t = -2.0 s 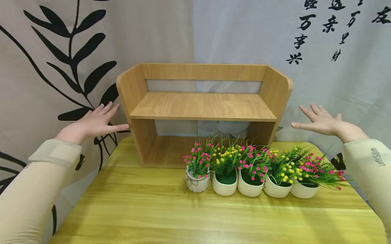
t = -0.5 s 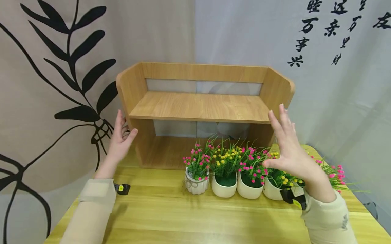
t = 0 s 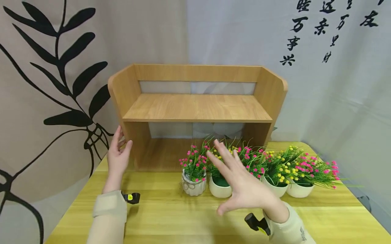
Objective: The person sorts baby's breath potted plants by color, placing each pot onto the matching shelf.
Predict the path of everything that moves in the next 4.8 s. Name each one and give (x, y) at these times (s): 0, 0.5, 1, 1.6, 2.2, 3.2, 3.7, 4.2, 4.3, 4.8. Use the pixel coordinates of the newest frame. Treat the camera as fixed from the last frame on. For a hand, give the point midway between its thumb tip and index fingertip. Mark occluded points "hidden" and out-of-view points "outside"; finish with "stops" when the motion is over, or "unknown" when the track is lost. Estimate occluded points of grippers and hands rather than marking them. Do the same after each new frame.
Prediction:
pink flowers in ribbed white pot with twine bow: (194, 174) (194, 174) (194, 174) (194, 174) (194, 174) (191, 171) (190, 172) (190, 172) (190, 173) (187, 176)
right hand: (210, 179) (179, 230) (185, 221) (197, 190) (193, 179) (185, 172) unknown

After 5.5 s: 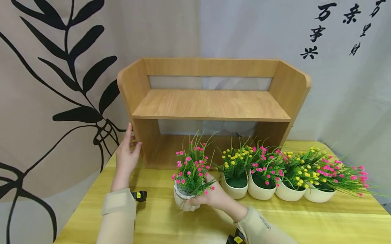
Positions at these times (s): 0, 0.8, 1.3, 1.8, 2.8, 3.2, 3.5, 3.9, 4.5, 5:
pink flowers in ribbed white pot with twine bow: (190, 184) (196, 183) (198, 180) (205, 158) (204, 105) (198, 96) (191, 93) (186, 90) (177, 89) (171, 88)
right hand: (183, 187) (187, 190) (193, 186) (199, 166) (199, 112) (190, 99) (184, 96) (179, 93) (171, 92) (165, 89)

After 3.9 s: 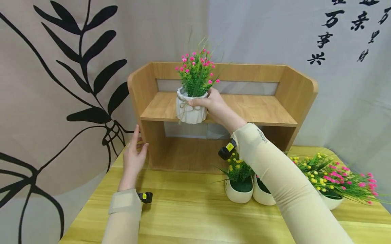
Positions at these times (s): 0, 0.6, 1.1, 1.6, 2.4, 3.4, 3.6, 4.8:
pink flowers in ribbed white pot with twine bow: (193, 93) (185, 92) (178, 90) (171, 89) (164, 88) stops
right hand: (187, 96) (179, 95) (173, 92) (165, 90) (164, 88) (189, 175) (189, 194) (204, 225)

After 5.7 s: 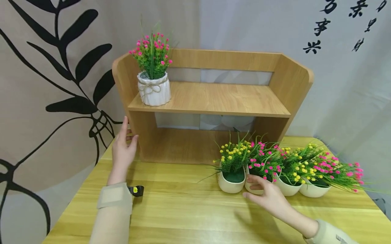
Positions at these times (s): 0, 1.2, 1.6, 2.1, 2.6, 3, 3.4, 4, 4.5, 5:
yellow flowers in cream Life pot: (232, 169) (218, 169) (214, 168) (213, 168) (212, 168) (210, 170) (207, 171) (207, 172) (204, 174) (194, 175)
right hand: (240, 183) (213, 172) (210, 171) (210, 171) (212, 172) (211, 172) (209, 173) (207, 175) (203, 178) (194, 178)

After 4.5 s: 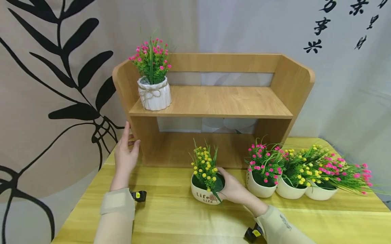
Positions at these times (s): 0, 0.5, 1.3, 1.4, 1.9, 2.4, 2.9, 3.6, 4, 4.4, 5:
yellow flowers in cream Life pot: (206, 178) (195, 179) (182, 165) (181, 163) (178, 156) (175, 152) (173, 150) (172, 144) stops
right hand: (206, 181) (196, 182) (183, 167) (182, 165) (178, 157) (176, 154) (174, 151) (174, 145) (174, 144) (174, 142) (188, 150)

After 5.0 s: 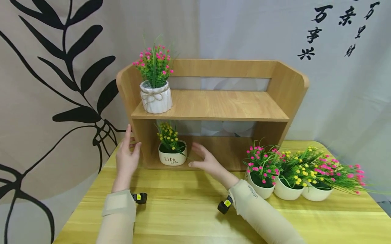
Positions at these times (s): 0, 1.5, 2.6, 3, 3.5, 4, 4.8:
pink flowers in cream Life pot: (262, 175) (262, 175) (258, 175) (253, 174) (252, 173) (248, 173) (244, 164)
right hand: (188, 152) (251, 197) (254, 178) (246, 176) (250, 181) (249, 179) (241, 168)

